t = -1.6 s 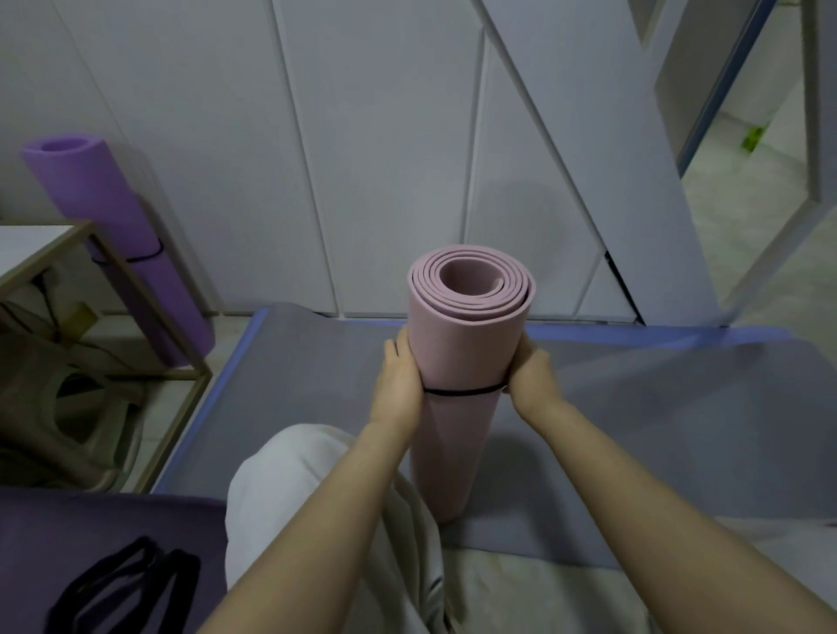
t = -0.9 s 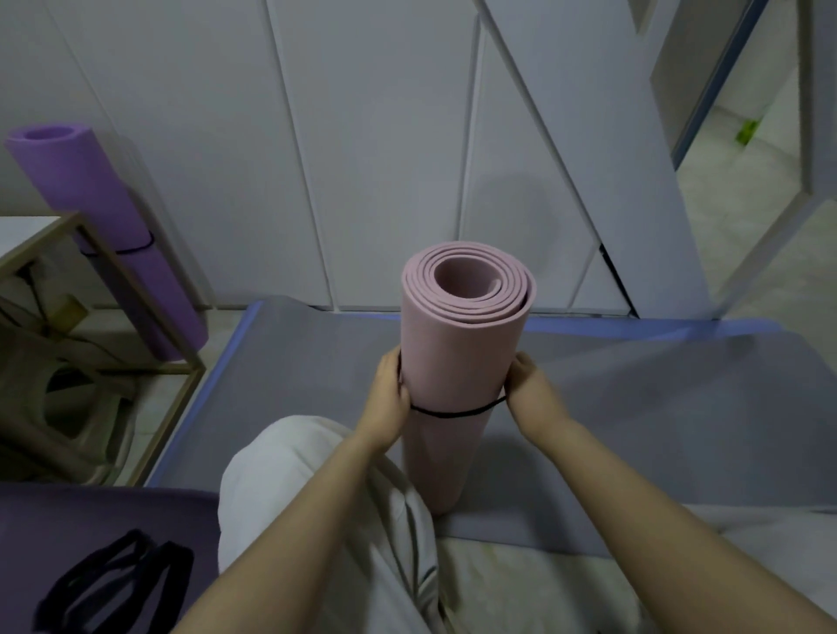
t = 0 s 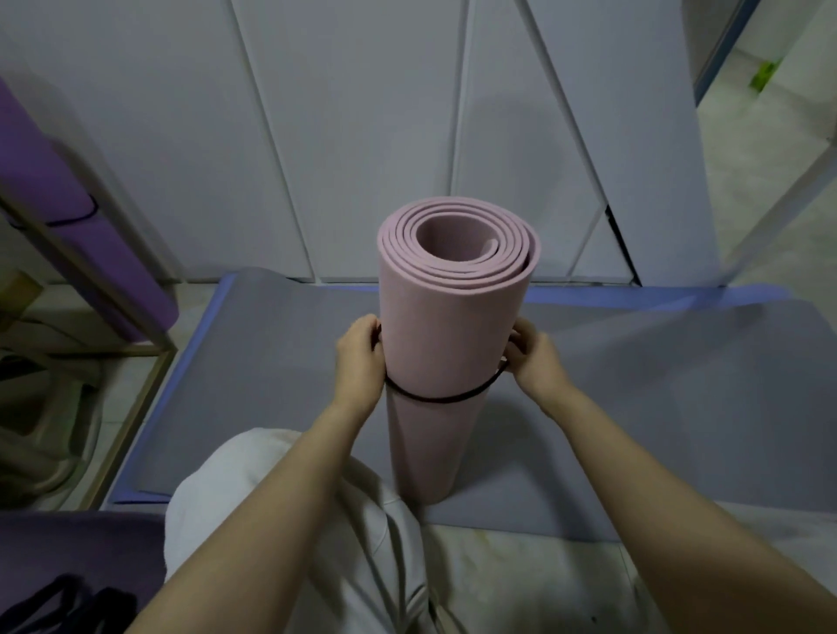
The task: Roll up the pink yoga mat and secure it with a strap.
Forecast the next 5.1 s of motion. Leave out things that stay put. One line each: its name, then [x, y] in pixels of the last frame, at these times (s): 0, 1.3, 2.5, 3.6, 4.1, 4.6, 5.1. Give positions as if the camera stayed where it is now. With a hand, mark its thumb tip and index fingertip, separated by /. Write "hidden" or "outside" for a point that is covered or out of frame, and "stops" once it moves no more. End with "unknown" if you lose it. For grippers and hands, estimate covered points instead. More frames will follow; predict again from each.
rolled pink yoga mat: [447, 346] [472, 352] [470, 325] [499, 336] [464, 334] [512, 336] [478, 336]
black elastic strap: [443, 400] [457, 423] [458, 396] [467, 412] [443, 417] [466, 421] [451, 419]
left hand: [374, 340]/[381, 348] [401, 384]/[410, 367] [420, 349]/[419, 328] [417, 351]/[417, 352] [396, 374]/[394, 387] [429, 372]/[434, 382] [411, 367]/[408, 382]
right hand: [506, 344]/[494, 333] [504, 414]/[496, 407] [496, 380]/[495, 390] [531, 397]/[524, 388] [500, 384]/[496, 382] [515, 406]/[499, 404] [494, 410]/[486, 413]

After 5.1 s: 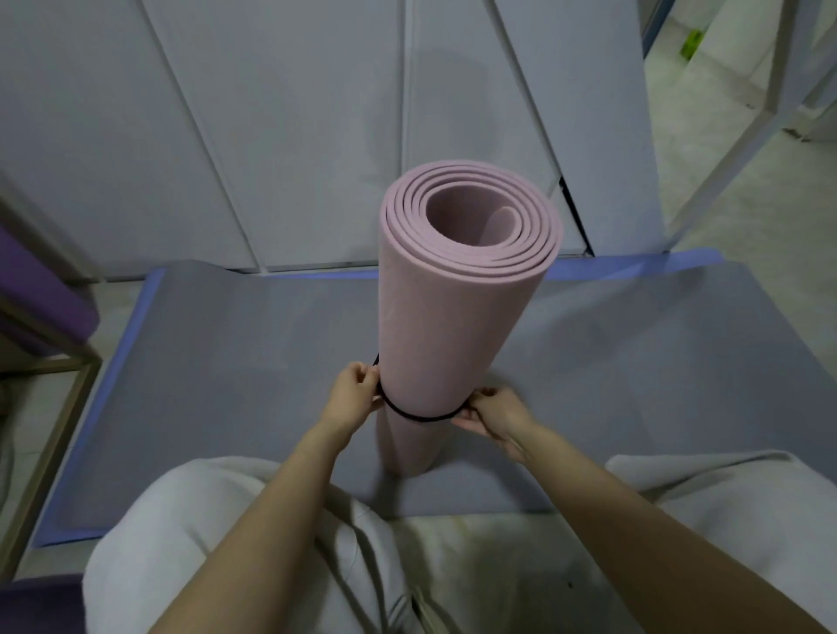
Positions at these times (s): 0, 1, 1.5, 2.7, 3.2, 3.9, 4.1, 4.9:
rolled pink yoga mat: [445, 324] [404, 366] [333, 368] [55, 324] [29, 150] outside outside outside
black elastic strap: [422, 418] [375, 432] [375, 432] [92, 394] [77, 228] outside outside [11, 232]
rolled purple yoga mat: [37, 288] [37, 288] [37, 288] [37, 288] [37, 288] [37, 288] [37, 288] outside
left hand: [375, 364]/[373, 381] [367, 211]/[353, 177] [189, 214]/[207, 181] outside outside outside outside outside
right hand: [466, 402]/[457, 404] [456, 336]/[418, 246] [328, 333]/[320, 250] outside outside outside outside outside

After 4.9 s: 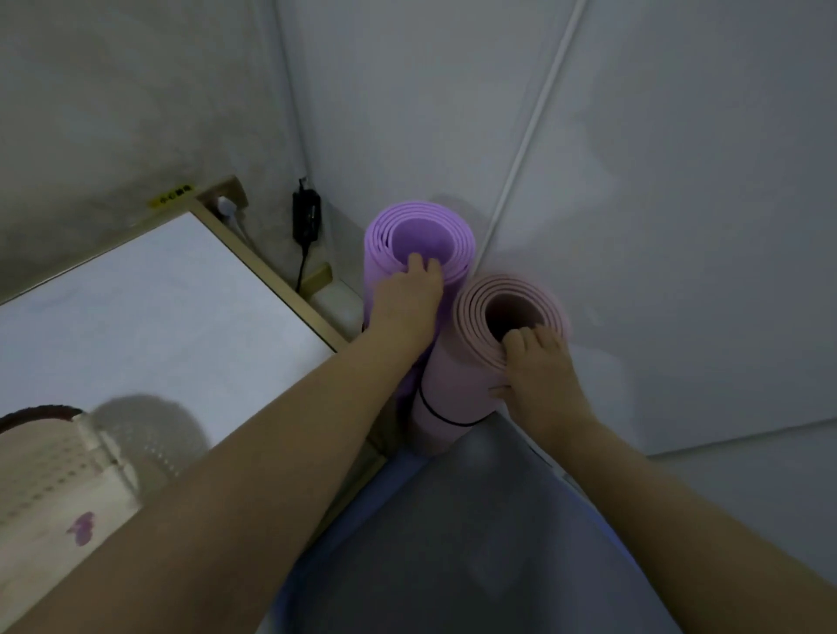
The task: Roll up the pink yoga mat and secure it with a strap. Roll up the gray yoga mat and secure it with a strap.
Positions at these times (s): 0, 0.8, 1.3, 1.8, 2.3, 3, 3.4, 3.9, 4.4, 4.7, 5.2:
rolled pink yoga mat: [471, 373] [465, 345] [459, 340] [404, 257] [379, 249] [367, 331] stops
black elastic strap: [449, 421] [433, 391] [429, 393] [371, 301] [358, 294] [366, 301] stops
rolled purple yoga mat: [408, 281] [303, 223] [286, 203] stops
gray yoga mat: [484, 549] [484, 549] [484, 549] [484, 549] [484, 549] [484, 549] [484, 549] [484, 549] [484, 549] [484, 549] [480, 578]
left hand: [418, 298]/[423, 252] [259, 229]/[275, 186] [290, 353]/[262, 283] [287, 358]/[265, 284] [288, 357]/[267, 283] [288, 358]/[272, 306] [400, 387]/[395, 365] [447, 596]/[453, 552] [425, 601]/[433, 568] [391, 549]/[391, 523] [405, 585]/[391, 550]
right hand: [508, 405]/[512, 355] [465, 340]/[469, 295] [429, 330]/[436, 289] [394, 213]/[405, 189] [360, 223]/[359, 170] [401, 268]/[392, 232] [520, 424]/[510, 397] [544, 578]/[530, 534] [500, 591]/[490, 556] [479, 583]/[457, 547] [464, 596]/[452, 554]

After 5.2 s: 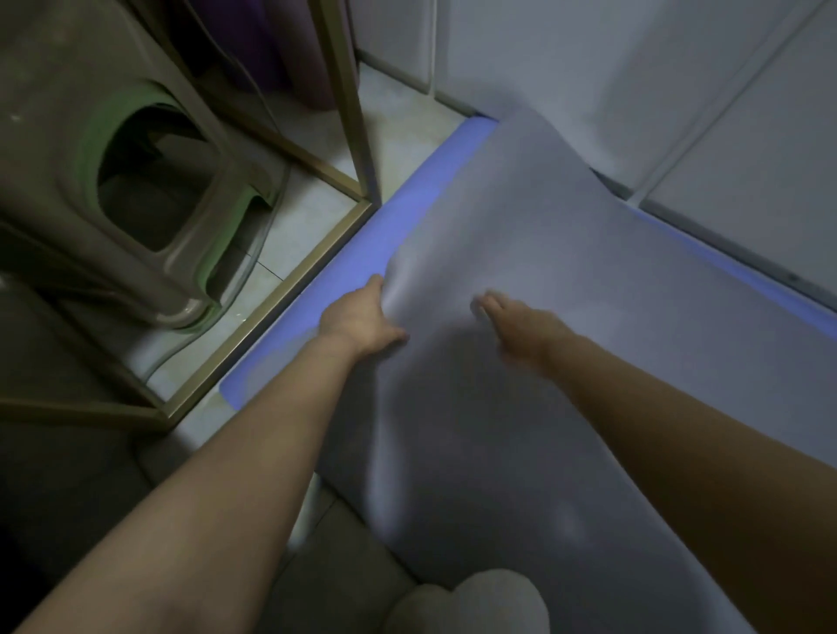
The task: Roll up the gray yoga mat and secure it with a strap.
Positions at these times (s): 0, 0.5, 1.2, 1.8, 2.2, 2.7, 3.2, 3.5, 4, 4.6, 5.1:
gray yoga mat: [523, 405] [757, 552] hidden hidden hidden hidden hidden hidden hidden hidden hidden
left hand: [408, 331]/[382, 292] [492, 362]/[507, 352] outside unknown
right hand: [505, 340]/[478, 291] [652, 281]/[636, 237] outside unknown

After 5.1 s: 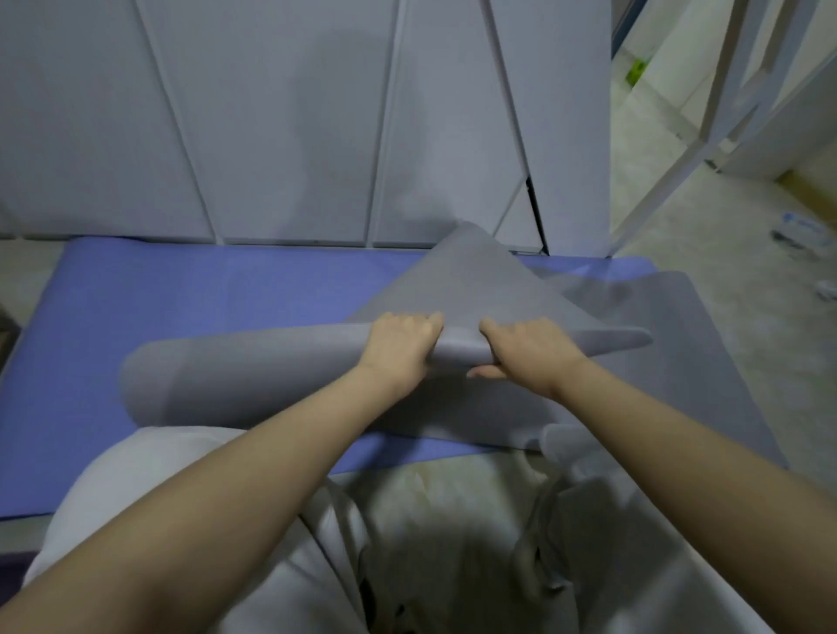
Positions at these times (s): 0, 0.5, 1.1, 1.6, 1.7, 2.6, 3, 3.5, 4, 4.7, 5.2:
gray yoga mat: [460, 350] [479, 354] [472, 350] [476, 355] [470, 353] [469, 353] [470, 347] [464, 356] [463, 372] [472, 374] [470, 365]
left hand: [428, 357]/[430, 327] [464, 387]/[441, 324] [449, 354]/[441, 345] [446, 378]/[450, 347] [443, 364]/[445, 346] [430, 394]/[424, 353] [422, 353]/[423, 337] [443, 377]/[438, 347] [446, 407]/[443, 382] [452, 414]/[460, 385] [442, 386]/[443, 354]
right hand: [464, 363]/[487, 328] [492, 370]/[519, 349] [501, 372]/[495, 349] [480, 368]/[484, 347] [477, 363]/[478, 337] [518, 387]/[528, 342] [548, 360]/[525, 340] [479, 361]/[483, 346] [471, 390]/[477, 352] [489, 393]/[482, 353] [484, 384]/[480, 354]

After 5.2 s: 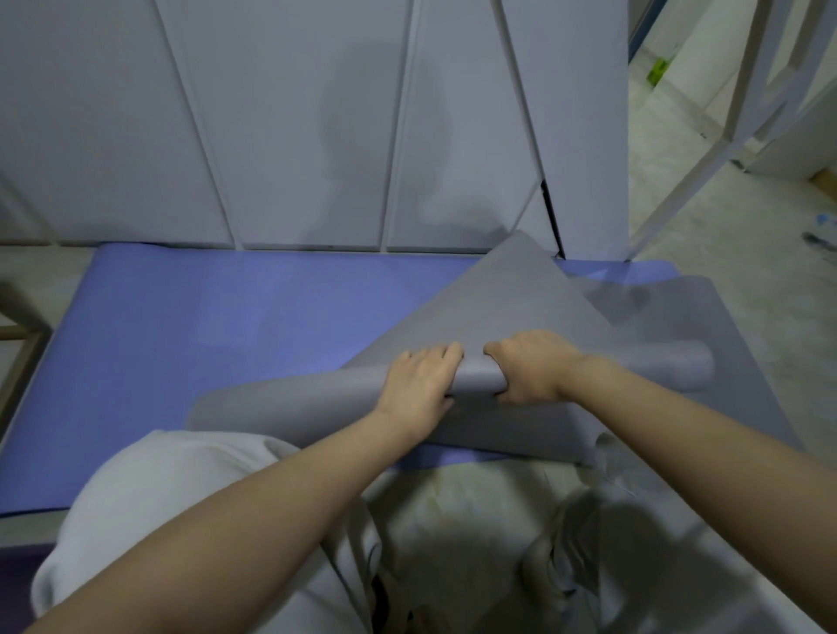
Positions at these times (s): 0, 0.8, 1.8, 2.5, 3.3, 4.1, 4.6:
gray yoga mat: [477, 370] [480, 395] [483, 402] [482, 395] [494, 414] [503, 427] [515, 425]
left hand: [449, 392]/[451, 359] [460, 439]/[467, 399] [466, 451]/[466, 403] [468, 433]/[467, 384] [478, 462]/[482, 393] [489, 481]/[490, 418] [494, 464]/[495, 410]
right hand: [492, 390]/[488, 360] [490, 425]/[495, 375] [500, 437]/[494, 385] [500, 443]/[492, 374] [508, 464]/[500, 421] [526, 481]/[509, 417] [528, 476]/[519, 417]

